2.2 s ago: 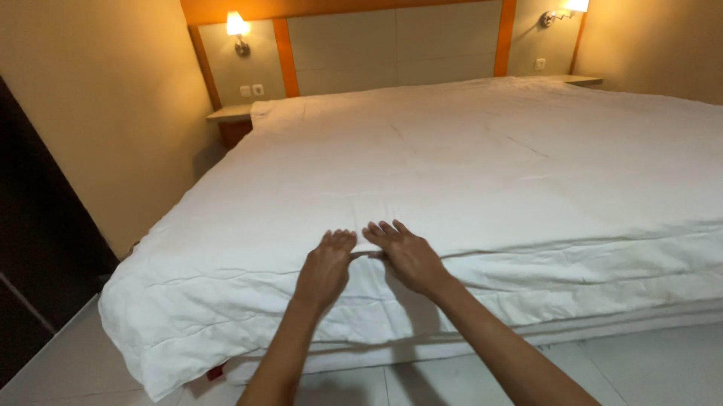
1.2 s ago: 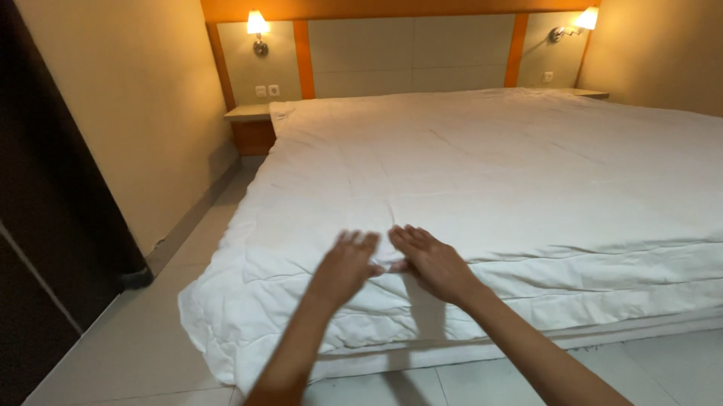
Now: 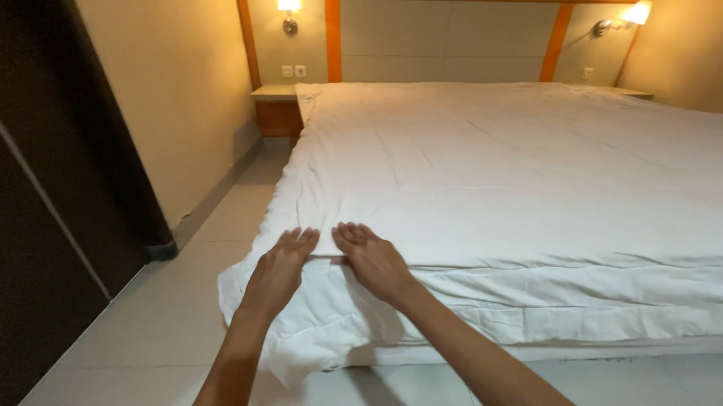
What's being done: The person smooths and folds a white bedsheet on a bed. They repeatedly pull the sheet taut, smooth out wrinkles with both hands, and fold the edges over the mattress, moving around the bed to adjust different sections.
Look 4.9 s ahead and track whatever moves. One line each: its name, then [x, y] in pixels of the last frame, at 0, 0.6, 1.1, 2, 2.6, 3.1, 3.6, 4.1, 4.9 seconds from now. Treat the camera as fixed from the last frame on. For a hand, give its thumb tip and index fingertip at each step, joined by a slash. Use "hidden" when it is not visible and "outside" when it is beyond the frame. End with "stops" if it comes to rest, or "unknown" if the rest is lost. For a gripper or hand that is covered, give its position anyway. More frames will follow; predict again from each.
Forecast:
white quilted bedsheet: [480, 186] [459, 163] [459, 163] [459, 163] [459, 163] [459, 163] [459, 163] [459, 163] outside
left hand: [297, 257]/[316, 233] [468, 230]/[467, 209] [605, 196]/[590, 178] outside outside outside outside outside outside
right hand: [334, 264]/[337, 231] [485, 220]/[478, 203] [640, 179]/[632, 165] outside outside outside outside outside outside

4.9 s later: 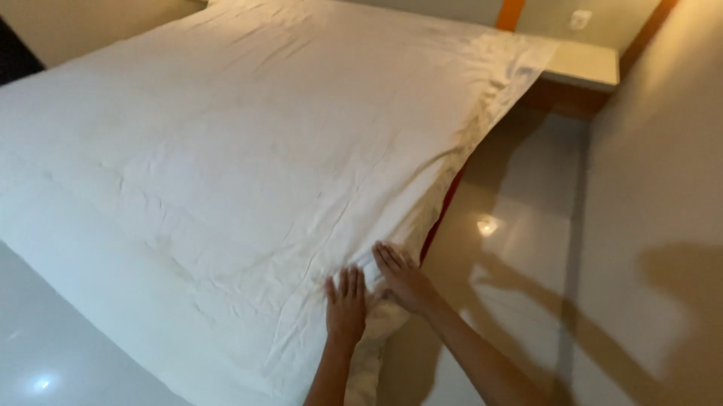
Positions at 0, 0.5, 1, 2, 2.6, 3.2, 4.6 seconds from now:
white quilted bedsheet: [243, 147] [289, 195] [299, 219] [296, 256] [303, 286] [307, 291] [282, 220]
left hand: [368, 309]/[358, 272] [378, 267]/[375, 248] [363, 301]/[340, 266] [324, 327]/[312, 309] [332, 385]/[299, 344] [310, 402]/[306, 379] [314, 238]/[295, 213]
right hand: [376, 296]/[377, 248] [390, 264]/[383, 244] [370, 303]/[358, 273] [334, 330]/[319, 316] outside/[329, 347] [348, 382]/[335, 362] [322, 243]/[321, 214]

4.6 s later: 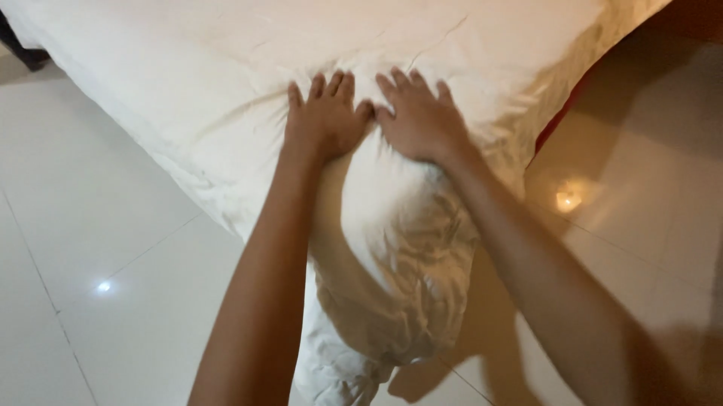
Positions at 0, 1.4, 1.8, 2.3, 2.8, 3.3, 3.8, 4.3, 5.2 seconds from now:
white quilted bedsheet: [328, 68] [333, 112] [333, 112] [333, 112] [333, 112] [333, 112] [333, 112] [333, 112] outside
left hand: [367, 103]/[345, 72] outside outside outside outside outside outside outside outside
right hand: [378, 109]/[382, 74] outside outside outside outside outside outside outside outside

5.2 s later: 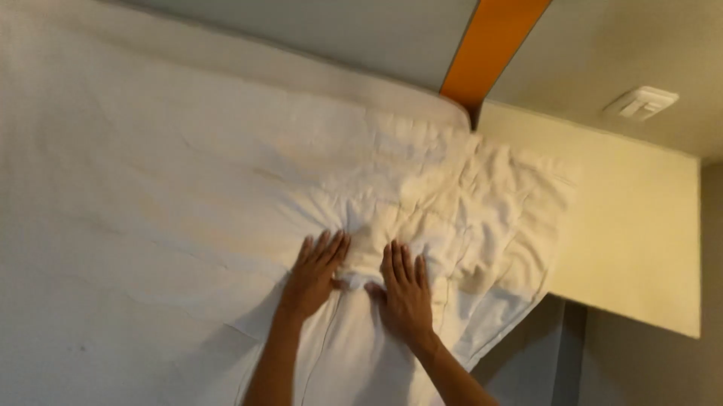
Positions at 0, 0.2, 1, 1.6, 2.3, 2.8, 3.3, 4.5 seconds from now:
white quilted bedsheet: [226, 237] [261, 245] [290, 240] [296, 203] [311, 194] [311, 208] [317, 197] [360, 220]
left hand: [344, 281]/[346, 238] [355, 274]/[360, 239] [355, 248]/[366, 218] [362, 191]/[359, 159] [369, 146]/[373, 122] [364, 131]/[369, 114] [363, 116]/[361, 102] [385, 150]/[388, 116]
right hand: [367, 285]/[389, 245] [392, 280]/[399, 244] [392, 249]/[397, 216] [397, 186]/[412, 155] [407, 145]/[410, 122] [415, 134]/[416, 114] [418, 113]/[413, 92] [427, 146]/[432, 130]

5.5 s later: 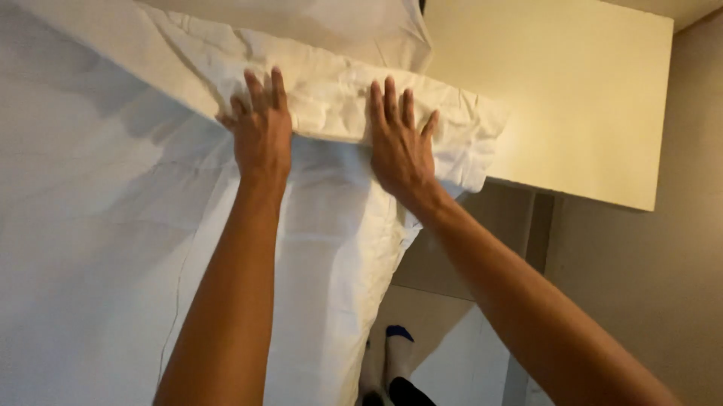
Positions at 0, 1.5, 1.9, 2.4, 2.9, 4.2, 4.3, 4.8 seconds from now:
white quilted bedsheet: [186, 209] [197, 222] [191, 212] [163, 236] outside outside stops
left hand: [270, 113]/[269, 60] [358, 207]/[374, 163] [344, 190]/[364, 157] [367, 236]/[358, 193] [367, 287]/[351, 249] outside outside outside
right hand: [388, 139]/[376, 79] [408, 214]/[403, 157] [405, 213]/[383, 167] [357, 235]/[359, 188] [368, 293]/[357, 254] outside outside outside

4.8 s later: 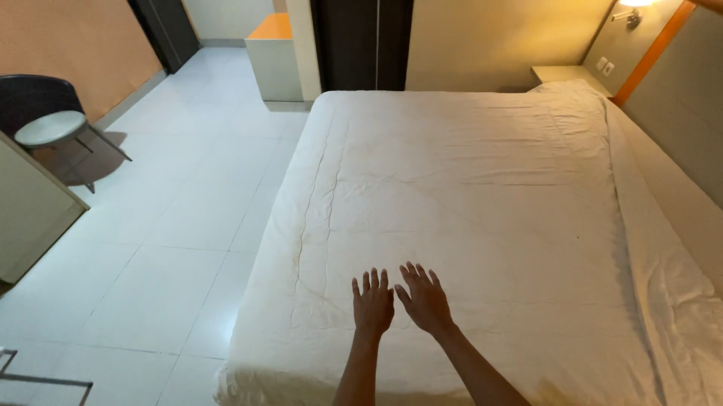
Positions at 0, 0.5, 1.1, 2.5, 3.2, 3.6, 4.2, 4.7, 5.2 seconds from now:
left hand: [391, 294]/[383, 273] [364, 267]/[358, 247] [333, 274]/[331, 251] [293, 233]/[299, 215] [304, 145]/[306, 132] [295, 111]/[299, 101] [307, 87]/[309, 77] [323, 66]/[326, 55] [346, 58]/[352, 48]
right hand: [397, 289]/[404, 268] [373, 268]/[383, 251] [336, 270]/[350, 253] [294, 229]/[312, 219] [305, 146]/[319, 138] [305, 111]/[317, 104] [311, 79]/[321, 74] [329, 63]/[340, 57] [352, 55]/[363, 49]

